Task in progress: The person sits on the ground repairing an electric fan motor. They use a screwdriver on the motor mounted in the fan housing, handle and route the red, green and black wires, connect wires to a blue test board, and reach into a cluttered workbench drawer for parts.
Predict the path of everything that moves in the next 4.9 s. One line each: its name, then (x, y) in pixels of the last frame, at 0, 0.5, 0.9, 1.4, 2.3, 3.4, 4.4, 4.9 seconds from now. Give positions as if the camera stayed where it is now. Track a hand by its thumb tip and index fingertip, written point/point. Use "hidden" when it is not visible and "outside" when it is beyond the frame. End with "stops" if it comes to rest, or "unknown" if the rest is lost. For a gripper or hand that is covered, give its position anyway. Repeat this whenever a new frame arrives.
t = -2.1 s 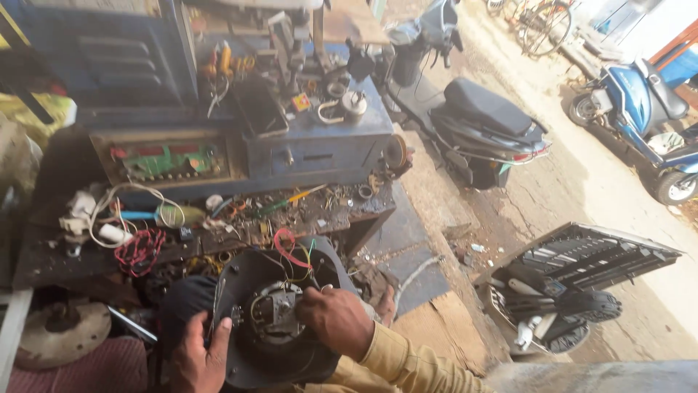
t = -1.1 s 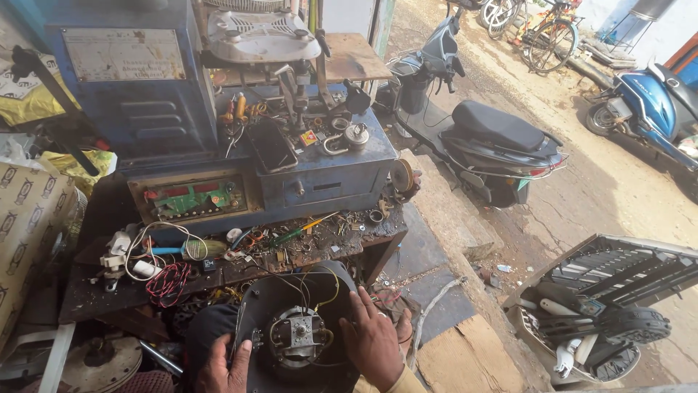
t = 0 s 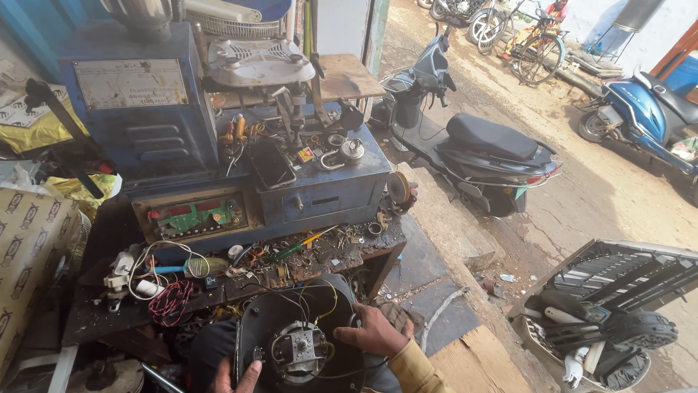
black motor housing with motor and wires: (298, 347) (298, 349) (300, 351) (302, 350) (302, 356) (311, 358) (311, 367) (311, 368)
thin metal blade tool: (236, 351) (235, 349) (220, 376) (226, 370) (239, 357) (224, 355) hidden hidden
left hand: (256, 360)/(247, 347) (249, 366)/(243, 356) (250, 389)/(246, 386) outside/(333, 379) (296, 365)/(284, 378) (256, 361)/(232, 353) (263, 309)/(256, 289) (257, 265)/(260, 273)
right hand: (338, 332)/(352, 307) (344, 331)/(351, 305) (339, 336)/(348, 305) (338, 335)/(345, 301) (339, 343)/(337, 308) (351, 344)/(352, 311) (352, 354)/(357, 313) (348, 352)/(353, 314)

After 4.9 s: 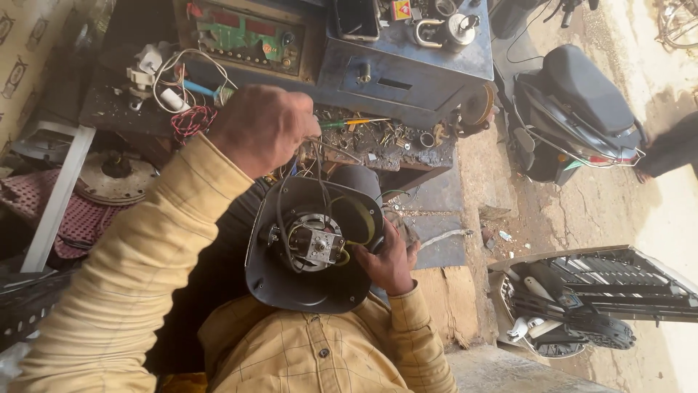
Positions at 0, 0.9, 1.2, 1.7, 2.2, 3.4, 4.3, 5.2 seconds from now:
black motor housing with motor and wires: (314, 245) (316, 243) (308, 244) (308, 242) (305, 239) (310, 237) (309, 237) (299, 246)
thin metal blade tool: hidden hidden (244, 97) (116, 211) (245, 226) (246, 230) (246, 230) (225, 244)
left hand: (305, 127)/(305, 137) (319, 196)/(320, 189) (251, 110)/(236, 110) (167, 199)/(151, 186) (260, 243)/(246, 242) (263, 250)/(243, 269) (265, 250)/(249, 267) (244, 274)/(244, 272)
right hand: (355, 247)/(372, 215) (356, 250)/(372, 218) (351, 246)/(375, 211) (352, 242)/(363, 214) (352, 238)/(375, 206) (353, 238)/(378, 214) (352, 236)/(375, 215) (351, 239)/(394, 209)

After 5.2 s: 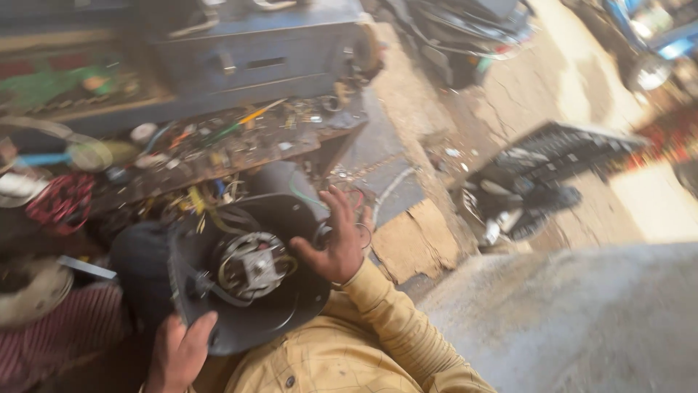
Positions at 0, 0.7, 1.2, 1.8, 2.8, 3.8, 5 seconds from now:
black motor housing with motor and wires: (251, 271) (234, 266) (311, 226) (544, 148) (448, 123) (385, 155) (398, 156)
thin metal blade tool: (177, 302) (161, 307) hidden hidden hidden hidden (357, 226)
left hand: (211, 320)/(211, 317) (196, 302)/(199, 313) (120, 289)/(168, 270) (330, 231)/(333, 204) (408, 204)/(406, 202) (409, 199)/(409, 198) (355, 250)/(348, 236)
right hand: (294, 243)/(324, 194) (295, 278)/(296, 256) (391, 256)/(382, 250) (581, 197)/(568, 198) (469, 150)/(468, 155) (408, 154)/(405, 158) (400, 199)/(387, 186)

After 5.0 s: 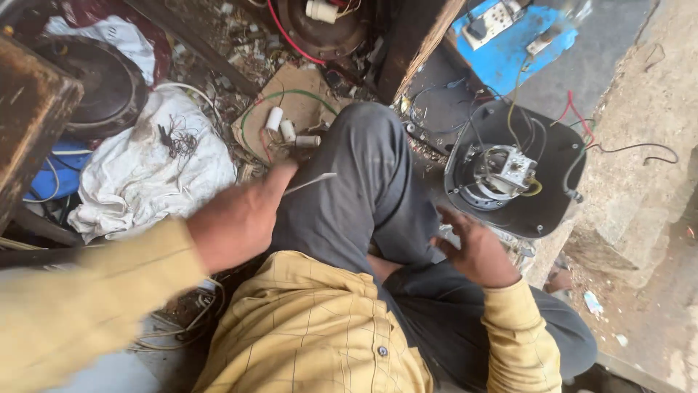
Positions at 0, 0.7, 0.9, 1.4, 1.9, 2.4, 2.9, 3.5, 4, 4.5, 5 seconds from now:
green and black test lead wire: (278, 95) (285, 94) (278, 90) (410, 185) (468, 225) (504, 284) (545, 350) (483, 290) (457, 287) (488, 300) outside
left hand: (260, 204)/(275, 172) (255, 128)/(241, 119) (245, 113)/(241, 108) (411, 231)/(424, 188) (282, 85)/(300, 90) (268, 57)/(279, 57) (382, 150)/(386, 144) (475, 190)/(471, 176) (488, 282)/(488, 266) (514, 301)/(520, 287) (419, 12)/(426, 21)
right hand: (430, 239)/(439, 201) (424, 245)/(433, 214) (419, 249)/(427, 220) (416, 111)/(376, 87) outside outside outside (576, 316)/(549, 281) (478, 288)/(493, 288) (536, 320)/(553, 319) outside

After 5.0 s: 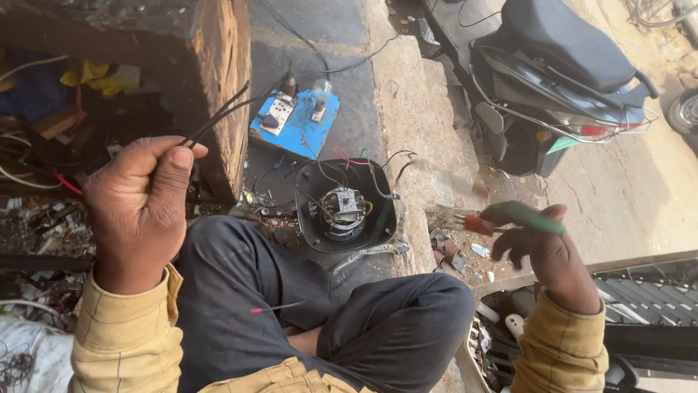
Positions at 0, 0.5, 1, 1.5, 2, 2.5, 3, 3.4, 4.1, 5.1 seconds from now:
green and black test lead wire: (523, 218) (382, 213) (381, 175) (394, 203) (397, 218) (392, 177) (383, 178) (384, 178) (385, 185) (395, 201)
left hand: (187, 152)/(198, 154) (223, 209)/(231, 214) (206, 219)/(216, 226) (204, 219)/(213, 225) (201, 224)/(211, 229) (200, 232)/(211, 234) (199, 235)/(210, 237) (199, 237)/(210, 238) (202, 231)/(213, 236) (314, 241)/(318, 236)
right hand: (563, 209)/(487, 217) (370, 125)/(360, 112) (281, 168)/(280, 163) (278, 231)/(284, 232) (269, 136)/(277, 138) (283, 90)/(281, 82) (273, 103)/(280, 102) (273, 108)/(282, 103) (264, 112)/(274, 112) (343, 238)/(326, 236)

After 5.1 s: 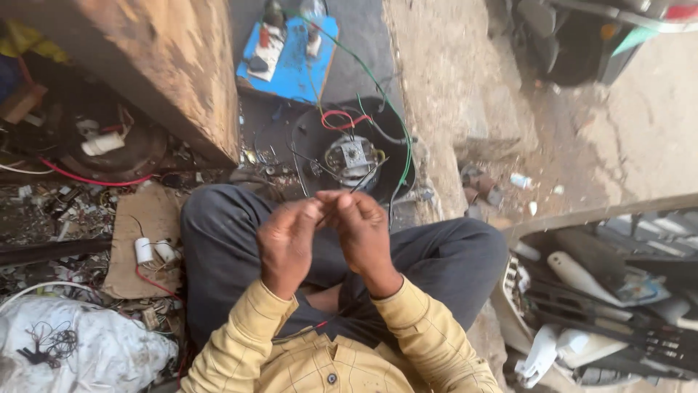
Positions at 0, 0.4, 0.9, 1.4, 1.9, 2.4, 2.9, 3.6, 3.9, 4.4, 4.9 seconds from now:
green and black test lead wire: (406, 147) (416, 171) (416, 168) (414, 170) (410, 199) (408, 212) (407, 216) (410, 207) (409, 215) stops
left hand: (313, 206)/(318, 199) (298, 184)/(298, 169) (302, 192)/(302, 178) (298, 204)/(296, 192) (307, 170)/(300, 176) (318, 176)/(308, 181) (316, 173)/(306, 178) (299, 173)/(296, 173) (308, 174)/(300, 179) (310, 173)/(304, 178) (312, 173)/(305, 177)
right hand: (347, 198)/(329, 197) (364, 214)/(358, 227) (366, 210)/(363, 224) (374, 197)/(373, 212) (415, 156)/(410, 148) (399, 172)/(394, 167) (398, 167)/(394, 163) (407, 172)/(408, 172) (398, 169)/(401, 169) stops

